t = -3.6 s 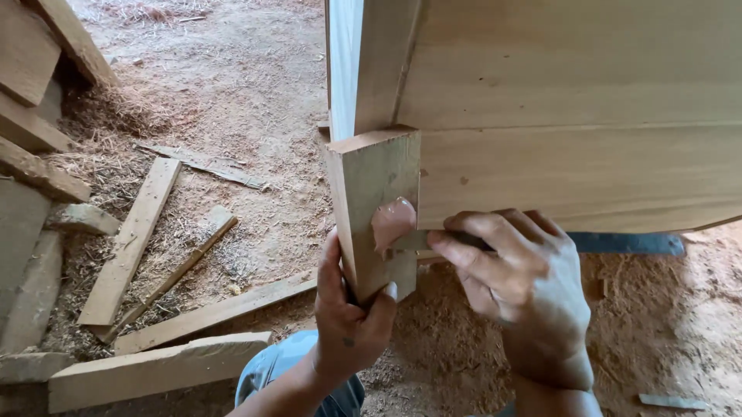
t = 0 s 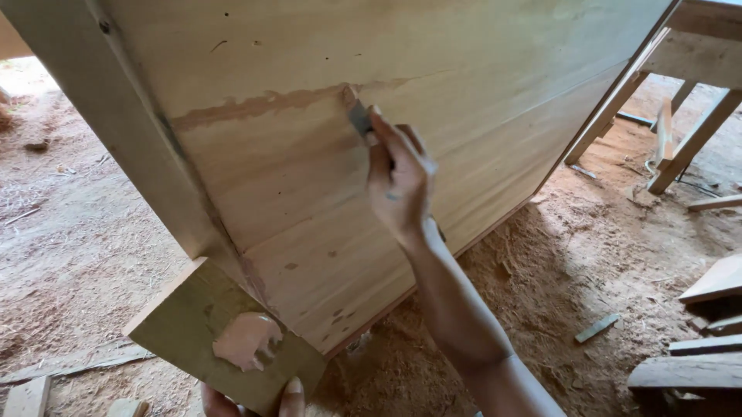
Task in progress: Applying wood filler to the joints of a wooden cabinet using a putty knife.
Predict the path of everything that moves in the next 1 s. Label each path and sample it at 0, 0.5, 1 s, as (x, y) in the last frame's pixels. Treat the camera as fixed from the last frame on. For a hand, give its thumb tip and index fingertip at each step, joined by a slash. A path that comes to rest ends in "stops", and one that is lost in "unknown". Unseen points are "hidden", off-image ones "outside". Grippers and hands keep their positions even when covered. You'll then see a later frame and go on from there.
metal putty knife: (361, 118) (354, 119) (392, 124)
right hand: (382, 133)/(380, 112) (379, 134)/(375, 114) (407, 146)/(405, 126)

